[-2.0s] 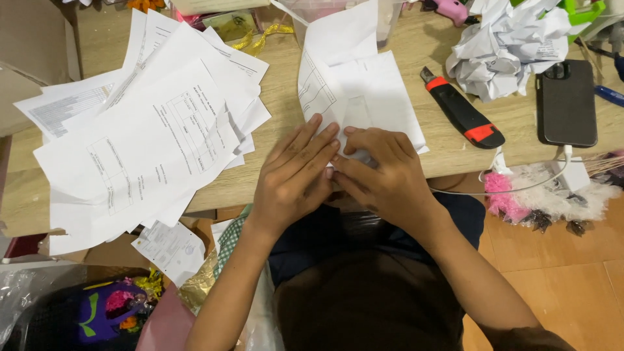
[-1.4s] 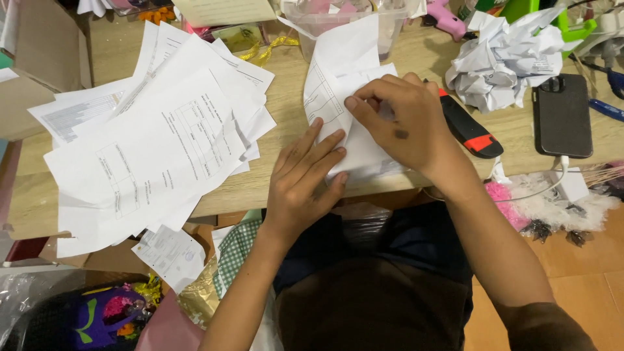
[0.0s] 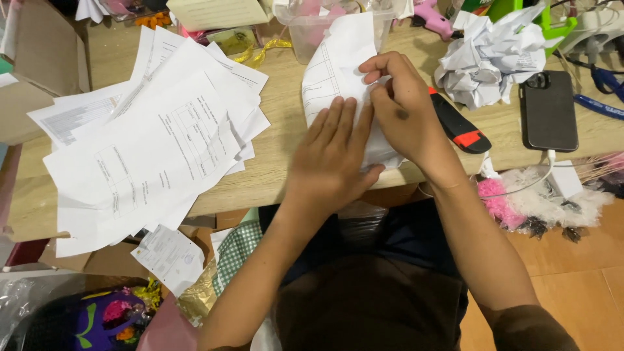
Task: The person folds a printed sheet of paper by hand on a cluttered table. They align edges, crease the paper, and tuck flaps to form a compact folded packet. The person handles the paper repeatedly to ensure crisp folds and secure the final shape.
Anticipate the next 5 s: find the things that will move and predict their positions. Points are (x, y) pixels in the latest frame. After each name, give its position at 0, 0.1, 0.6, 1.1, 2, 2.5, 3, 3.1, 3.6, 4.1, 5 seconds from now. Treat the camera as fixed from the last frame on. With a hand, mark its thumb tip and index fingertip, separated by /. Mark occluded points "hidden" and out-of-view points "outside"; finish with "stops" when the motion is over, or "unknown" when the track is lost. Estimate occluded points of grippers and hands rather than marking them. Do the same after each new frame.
white printed paper packet: (349, 102) (348, 106) (352, 110) (343, 112) (362, 116) (370, 115) (369, 115) (367, 115) (362, 116) (346, 118) (346, 127)
strip of clear tape: hidden hidden hidden hidden hidden hidden (552, 42) (551, 45) (423, 132) hidden hidden
left hand: (383, 161)/(367, 108) (385, 166)/(378, 110) (400, 168)/(380, 116) (400, 168)/(372, 117) (383, 173)/(370, 114) (376, 176)/(367, 144) (374, 173)/(369, 143) (372, 173)/(367, 143) (368, 177)/(356, 135) (366, 179)/(351, 157) (416, 176)/(382, 164)
right hand: (384, 87)/(363, 73) (384, 89)/(363, 75) (313, 75)/outside (324, 67)/(331, 6) (361, 104)/(361, 42) outside/(576, 13) (559, 27)/(556, 40) (566, 30)/(560, 37) (439, 132)/(432, 126) (360, 164)/(364, 113) (379, 125)/(368, 114)

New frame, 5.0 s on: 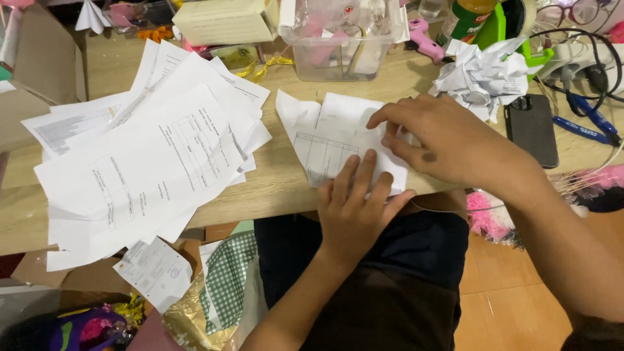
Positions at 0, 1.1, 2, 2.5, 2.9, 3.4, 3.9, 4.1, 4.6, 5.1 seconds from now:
white printed paper packet: (351, 142) (360, 141) (367, 140) (369, 148) (370, 146) (375, 146) (373, 138) (361, 141) (366, 141) (369, 141)
left hand: (416, 189)/(385, 178) (318, 150)/(337, 147) (325, 143)/(315, 110) (380, 178)/(336, 124) (397, 215)/(346, 154) (351, 196)/(384, 159) (369, 208)/(371, 192) (373, 192)/(363, 180) (374, 154)/(372, 157) (377, 146)/(361, 157)
right hand: (383, 142)/(372, 131) (338, 185)/(325, 161) (344, 178)/(332, 159) (381, 182)/(393, 156) (395, 144)/(407, 132) (395, 176)/(383, 169) (389, 195)/(384, 186) (389, 194)/(380, 188) (384, 191)/(391, 185) (381, 193)/(382, 188)

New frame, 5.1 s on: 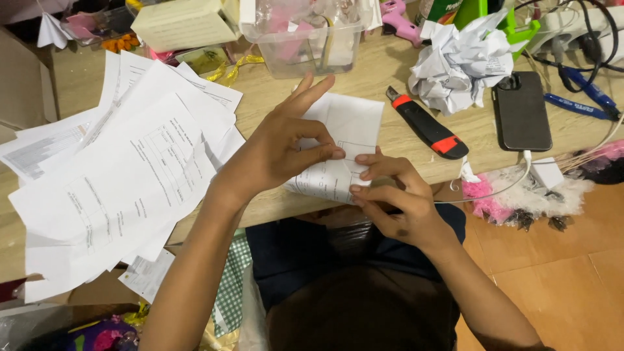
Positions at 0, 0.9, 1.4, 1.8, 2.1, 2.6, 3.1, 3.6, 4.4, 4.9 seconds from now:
white printed paper packet: (336, 146) (348, 141) (351, 142) (346, 144) (344, 145) (345, 144) (334, 147) (337, 147) stops
left hand: (343, 153)/(328, 165) (365, 139)/(323, 139) (351, 136)/(352, 107) (338, 135)/(311, 91) (337, 134)/(307, 93) (334, 134)/(306, 93) (335, 135)/(308, 98) (341, 154)/(337, 154) (333, 149)/(324, 160) (334, 150)/(331, 139)
right hand: (356, 199)/(355, 194) (356, 192)/(369, 160) (346, 190)/(353, 155) (576, 6)/(558, 21) (531, 8)/(519, 23) (558, 32)/(558, 46) (373, 136)/(349, 144) (402, 140)/(373, 159) (399, 157)/(389, 99) (397, 147)/(395, 95)

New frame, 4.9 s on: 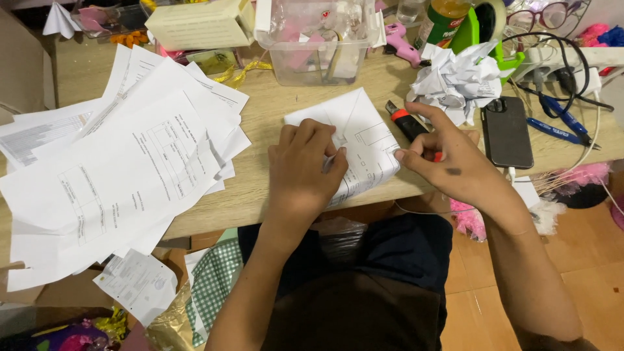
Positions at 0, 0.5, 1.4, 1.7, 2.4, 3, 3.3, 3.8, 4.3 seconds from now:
strip of clear tape: hidden hidden hidden hidden hidden (398, 227) (395, 178) hidden hidden
left hand: (340, 151)/(336, 141) (342, 152)/(335, 163) (380, 168)/(388, 144) (390, 171)/(393, 144) (388, 173)/(391, 145) (398, 221)/(402, 218) (384, 192)/(385, 182) (335, 167)/(370, 143) (330, 151)/(360, 135)
right hand: (400, 152)/(400, 105) (388, 150)/(388, 121) (531, 70)/(513, 90) (532, 19)/(508, 54) (532, 69)/(530, 80) (389, 234)/(384, 223) (375, 210)/(415, 150) (348, 192)/(364, 162) (347, 194)/(366, 154)

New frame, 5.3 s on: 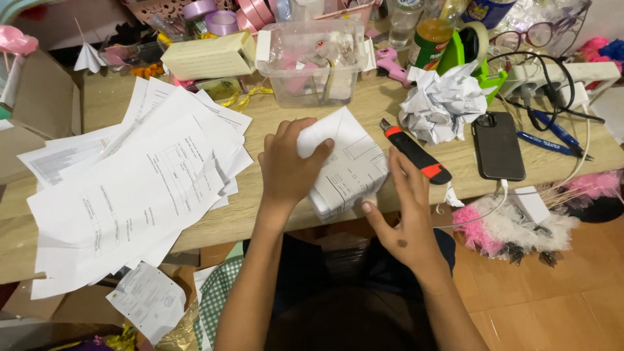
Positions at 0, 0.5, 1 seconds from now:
white printed paper packet: (341, 161) (346, 186) (342, 200)
left hand: (330, 141)/(312, 123) (321, 189)/(296, 176) (290, 210)/(296, 199)
right hand: (367, 204)/(390, 153) (385, 158)/(370, 140) (360, 249)/(378, 233)

